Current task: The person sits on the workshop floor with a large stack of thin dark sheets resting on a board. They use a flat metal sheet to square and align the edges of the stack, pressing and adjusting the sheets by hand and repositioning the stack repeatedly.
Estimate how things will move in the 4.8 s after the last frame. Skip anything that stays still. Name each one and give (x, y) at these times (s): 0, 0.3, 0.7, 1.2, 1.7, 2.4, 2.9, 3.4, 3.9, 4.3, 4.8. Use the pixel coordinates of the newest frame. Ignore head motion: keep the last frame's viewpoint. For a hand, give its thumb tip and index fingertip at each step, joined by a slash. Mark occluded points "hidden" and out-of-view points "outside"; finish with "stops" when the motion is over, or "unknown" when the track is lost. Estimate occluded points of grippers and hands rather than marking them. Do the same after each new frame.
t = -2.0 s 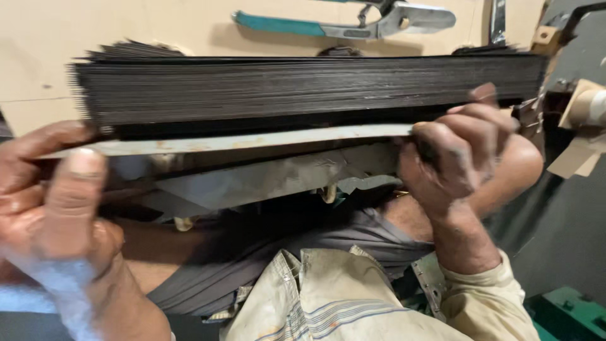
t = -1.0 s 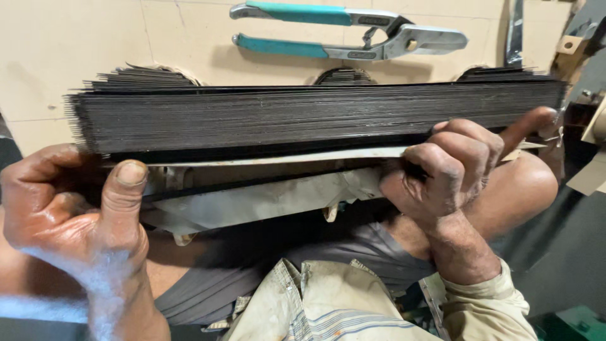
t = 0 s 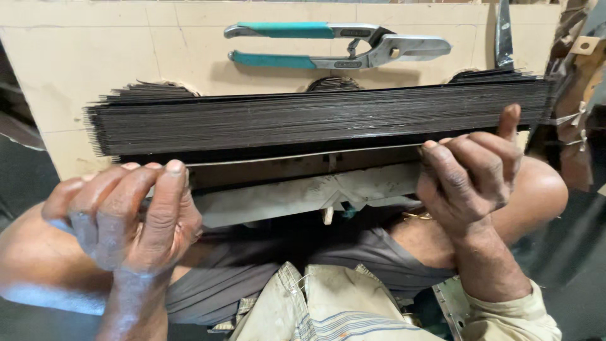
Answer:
thin grey metal sheet with pointed ends: (312, 154) (320, 153) (328, 151) hidden hidden hidden hidden hidden hidden hidden hidden
thin grey metal sheet with pointed ends: (327, 189) (327, 189) (327, 189) (327, 189) (328, 173) (339, 173) (336, 167) (318, 178) (327, 170) (382, 148) (416, 149)
left hand: (174, 178)/(177, 170) (181, 180)/(182, 173) (200, 186)/(192, 174) (257, 186)/(236, 175) (321, 200)/(305, 184) (302, 193)/(315, 171) (416, 167)/(439, 149) (411, 176)/(423, 165) (417, 168)/(429, 159) (451, 141)/(478, 125) (478, 148)/(514, 125)
right hand: (432, 152)/(427, 143) (434, 156)/(421, 148) (432, 165)/(420, 153) (382, 200)/(387, 187) (354, 200)/(362, 180) (480, 170)/(485, 168) (481, 160)/(506, 154) (470, 140)/(493, 138) (468, 147)/(487, 140) stops

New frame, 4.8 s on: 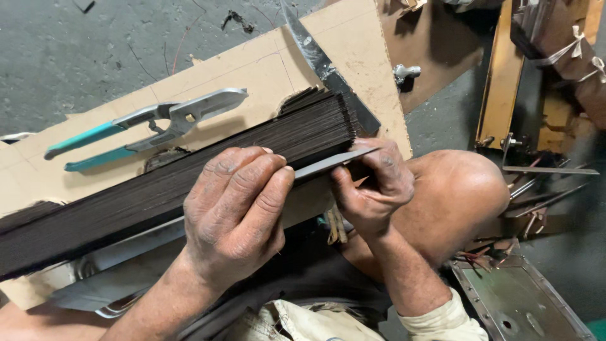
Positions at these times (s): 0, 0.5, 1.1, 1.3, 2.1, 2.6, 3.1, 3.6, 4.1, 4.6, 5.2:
thin grey metal sheet with pointed ends: (216, 211) (210, 208) (231, 206) (233, 210) (219, 206) (222, 202) (223, 199) (207, 199) (196, 204) hidden hidden
thin grey metal sheet with pointed ends: hidden hidden hidden hidden (227, 231) (227, 231) (227, 231) (227, 231) (227, 231) (222, 224) (211, 227)
left hand: (279, 192)/(287, 166) (279, 191)/(284, 163) (298, 191)/(303, 165) (297, 193)/(307, 164) (133, 248)/(125, 244) (138, 232)/(125, 233) (137, 229)/(136, 225) (136, 240)/(136, 235) (126, 244)/(128, 239) (195, 267)/(173, 234) (199, 274)/(161, 237)
right hand: (336, 163)/(353, 157) (339, 163)/(355, 153) (339, 160)/(353, 150) (338, 161)/(355, 152) (332, 166)/(334, 166) (343, 160)/(339, 163) (339, 162)/(330, 167) (324, 164)/(310, 163) (324, 160)/(309, 170) (230, 248)/(213, 224) (217, 247)/(197, 223)

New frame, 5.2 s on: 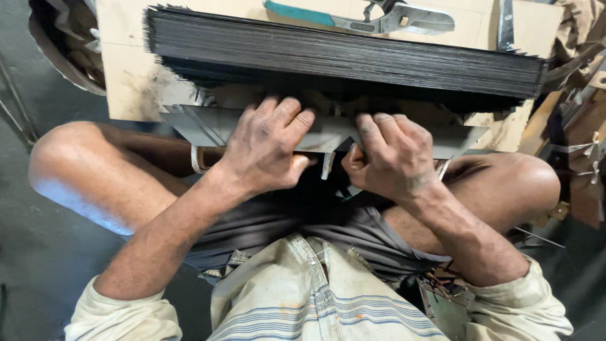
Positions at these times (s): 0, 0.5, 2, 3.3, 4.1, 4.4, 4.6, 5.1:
thin grey metal sheet with pointed ends: (329, 132) (328, 124) (316, 127) (280, 81) (278, 80) (278, 82) (266, 80) (273, 79)
left hand: (308, 164)/(314, 111) (182, 115)/(169, 104) (194, 82)/(109, 20) (176, 92)/(108, 51) (178, 100)/(118, 51) (173, 105)/(120, 43) (171, 103)/(118, 48) (140, 78)/(99, 28)
right hand: (355, 143)/(359, 111) (360, 122)/(355, 111) (251, 125)/(244, 117) (232, 71)/(214, 54) (237, 64)/(215, 53) (238, 72)/(215, 60) (222, 68)/(203, 60) (218, 74)/(198, 59)

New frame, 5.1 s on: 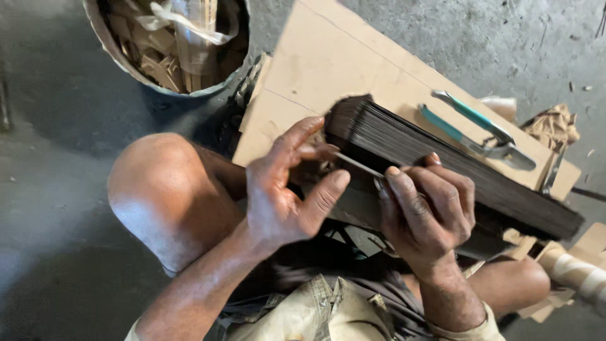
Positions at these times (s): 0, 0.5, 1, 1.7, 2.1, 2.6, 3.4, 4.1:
thin grey metal sheet with pointed ends: (431, 196) (432, 210) (442, 209) (433, 210) (437, 211) (450, 210) (448, 210) hidden
left hand: (343, 176)/(317, 116) (340, 169)/(331, 153) (323, 165)/(317, 155) (331, 171)/(302, 160) (341, 174)/(308, 162) (357, 169)/(330, 151) (379, 195)/(387, 187) (415, 248)/(425, 223)
right hand: (390, 179)/(395, 172) (463, 229)/(469, 222) (478, 229)/(496, 225) (478, 232)/(487, 232) (470, 229)/(481, 230) (473, 224)/(503, 224) (490, 241)/(488, 233) (434, 260)/(454, 243)

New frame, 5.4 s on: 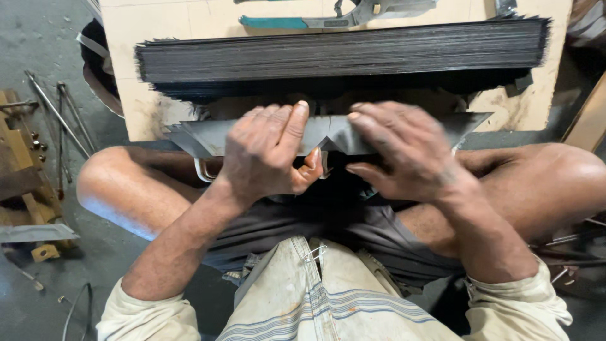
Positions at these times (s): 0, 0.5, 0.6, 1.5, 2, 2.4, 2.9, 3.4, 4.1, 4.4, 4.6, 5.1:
thin grey metal sheet with pointed ends: (327, 130) (331, 110) (331, 114) (355, 103) (399, 98) (402, 100) (376, 102) (368, 99) (368, 105) (363, 100) (352, 95) hidden
left hand: (315, 147)/(302, 103) (289, 119)/(305, 89) (328, 111)/(345, 92) (428, 102)/(443, 86) (465, 85)/(489, 68) (469, 92)/(488, 75) (358, 96)/(361, 89) (291, 98)/(299, 85) (296, 94)/(299, 90) (292, 103)/(307, 94) (281, 112)/(293, 100) (285, 108)/(292, 100)
right hand: (355, 165)/(359, 116) (486, 127)/(497, 116) (490, 124)/(498, 118) (482, 109)/(502, 100) (475, 107)/(495, 101) (479, 108)/(498, 101) (542, 114)/(572, 114) (488, 107)/(490, 98) (472, 102)/(476, 96) (473, 103)/(470, 93) (470, 98)/(457, 104) (457, 95)/(455, 93)

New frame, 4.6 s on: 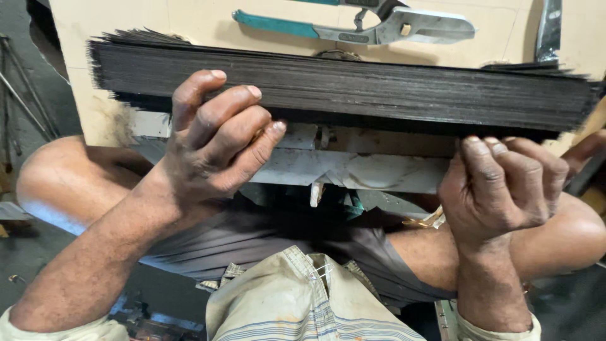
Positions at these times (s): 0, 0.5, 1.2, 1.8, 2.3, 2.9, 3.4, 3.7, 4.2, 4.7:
thin grey metal sheet with pointed ends: (325, 166) (325, 166) (326, 167) (324, 179) (296, 153) (237, 130) (268, 154) (282, 155) (250, 152) (222, 120)
left hand: (264, 138)/(280, 130) (269, 136)/(279, 133) (276, 192)/(282, 147) (277, 196)/(282, 151) (148, 153)/(123, 142) (124, 125)/(77, 106) (163, 115)/(122, 105) (166, 112)/(127, 106) (163, 111)/(120, 109) (158, 110)/(121, 108)
right hand: (481, 146)/(467, 151) (470, 144)/(469, 145) (366, 193)/(372, 171) (372, 201)/(376, 174) (355, 143)/(343, 136) (218, 106)/(197, 101) (239, 155)/(235, 150) (246, 154)/(246, 153) (224, 150)/(215, 143) (208, 104)/(195, 94)

